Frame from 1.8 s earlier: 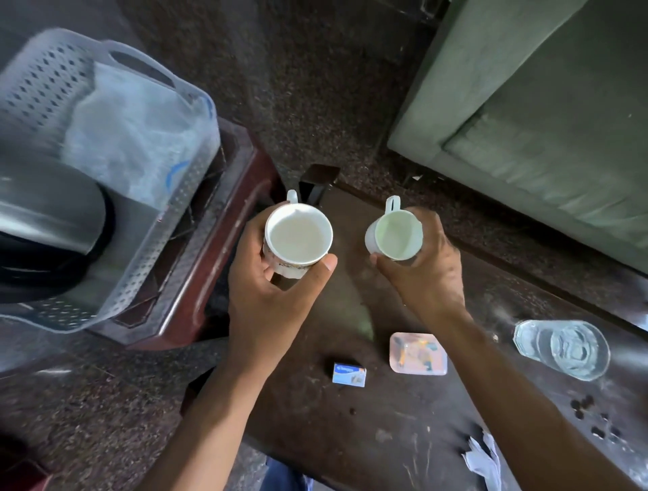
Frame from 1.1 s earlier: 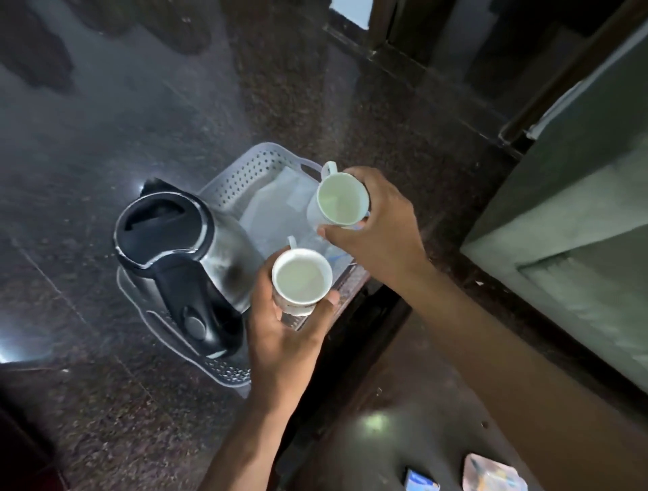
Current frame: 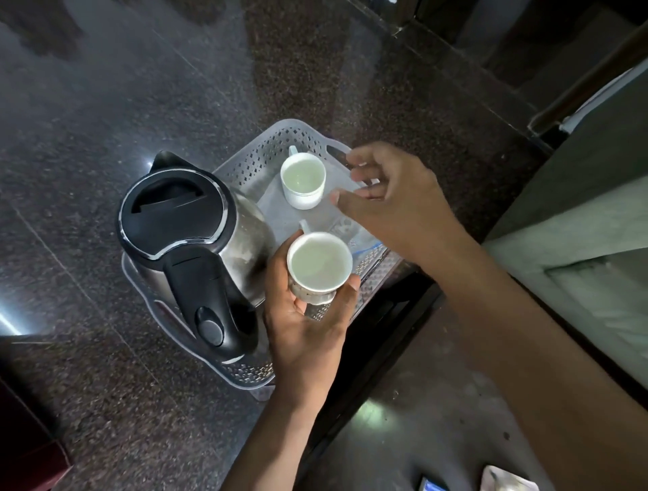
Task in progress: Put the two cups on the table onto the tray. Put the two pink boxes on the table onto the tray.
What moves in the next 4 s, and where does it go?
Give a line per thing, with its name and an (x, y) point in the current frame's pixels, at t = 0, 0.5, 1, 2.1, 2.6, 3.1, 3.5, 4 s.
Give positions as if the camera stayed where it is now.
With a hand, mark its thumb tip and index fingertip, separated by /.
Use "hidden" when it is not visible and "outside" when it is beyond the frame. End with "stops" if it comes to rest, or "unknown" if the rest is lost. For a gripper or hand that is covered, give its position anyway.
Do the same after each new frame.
white patterned cup: (319, 266) (335, 244) (347, 203) (326, 184) stops
left hand: (350, 279)/(306, 244) (370, 280)/(328, 234) (367, 278)/(310, 228) (357, 298)/(314, 254) (360, 303)/(337, 251) (537, 440)/(556, 391) outside outside
right hand: (330, 194)/(349, 159) (321, 273)/(344, 222) (329, 219)/(356, 186) (320, 199)/(343, 164) (358, 223)/(378, 182) (600, 465)/(614, 435) outside outside

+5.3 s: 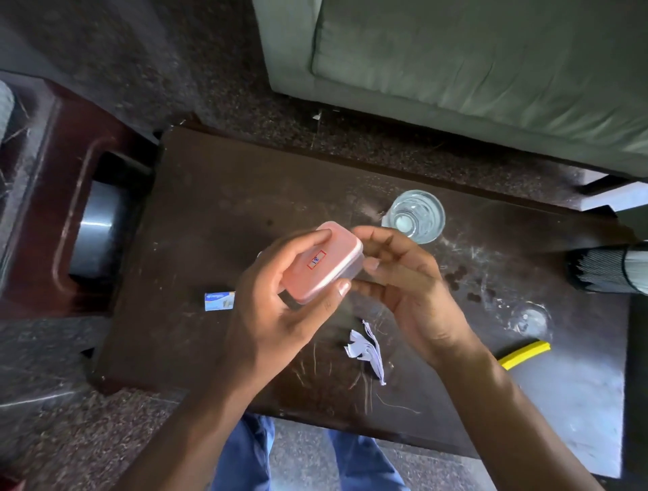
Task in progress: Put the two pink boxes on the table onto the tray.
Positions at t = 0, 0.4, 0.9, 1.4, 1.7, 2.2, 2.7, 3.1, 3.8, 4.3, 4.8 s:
pink-lidded plastic box: (287, 266) (287, 266) (272, 265) (197, 207) (51, 170) outside outside outside outside stops
pink-lidded plastic box: (322, 263) (204, 231) (145, 223) (18, 221) outside outside outside outside outside outside outside
left hand: (338, 279)/(321, 235) (234, 247)/(218, 209) (180, 234)/(161, 196) (77, 233)/(54, 206) outside outside outside outside outside outside outside
right hand: (365, 265)/(351, 238) (293, 279)/(292, 234) (272, 279)/(251, 243) (172, 230)/(167, 175) (46, 186)/(1, 124) outside outside outside outside outside outside

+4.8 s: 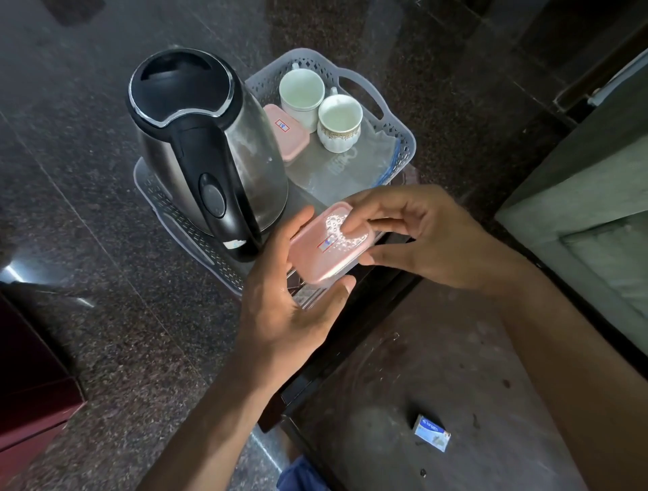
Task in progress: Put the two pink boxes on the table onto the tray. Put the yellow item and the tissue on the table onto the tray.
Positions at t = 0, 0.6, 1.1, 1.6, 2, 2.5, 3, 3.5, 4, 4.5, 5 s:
pink-lidded plastic box: (332, 244) (332, 169) (317, 166) stops
left hand: (346, 277)/(305, 213) (321, 282)/(321, 244) (319, 284)/(321, 246) (321, 288)/(323, 248) (419, 352)/(426, 310) outside outside outside outside outside outside
right hand: (363, 261)/(351, 229) (343, 194)/(353, 164) (323, 191)/(343, 159) (318, 191)/(340, 168) (457, 300)/(459, 287) outside outside outside outside outside outside

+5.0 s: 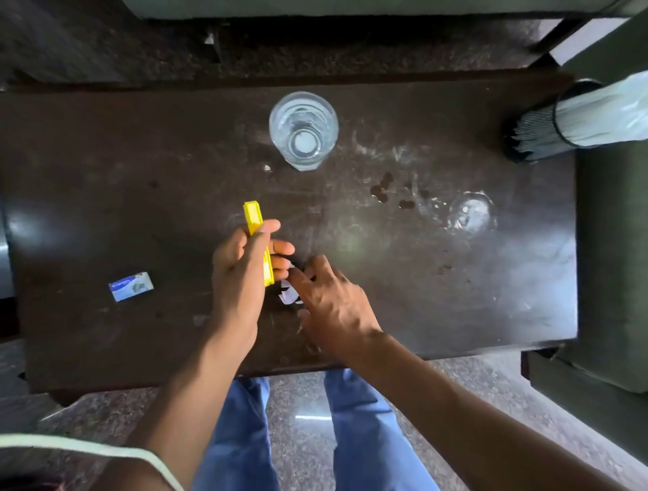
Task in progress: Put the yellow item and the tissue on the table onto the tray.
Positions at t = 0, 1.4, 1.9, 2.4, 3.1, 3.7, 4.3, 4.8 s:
yellow plastic clip: (259, 243) outside outside outside outside outside outside outside
crumpled white tissue: (291, 294) outside outside outside outside stops
left hand: (266, 228)/(282, 225) outside outside outside outside outside outside outside
right hand: (305, 308)/(291, 275) outside outside outside outside outside outside (57, 290)/(54, 280)

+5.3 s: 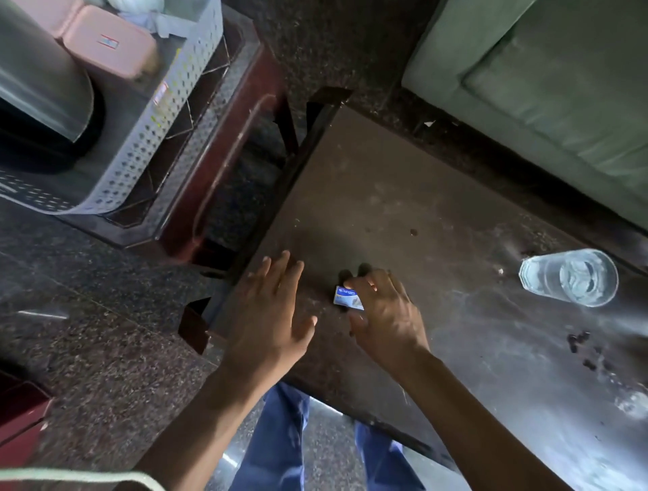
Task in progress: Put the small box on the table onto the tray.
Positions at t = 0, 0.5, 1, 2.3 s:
small blue and white box: (349, 298) (345, 286) (222, 133) (109, 126)
left hand: (316, 311)/(298, 253) (307, 339)/(298, 272) (258, 249)/(232, 186) (156, 172)/(135, 137)
right hand: (354, 314)/(346, 287) (352, 296)/(345, 276) (220, 152)/(216, 116) (119, 114)/(108, 119)

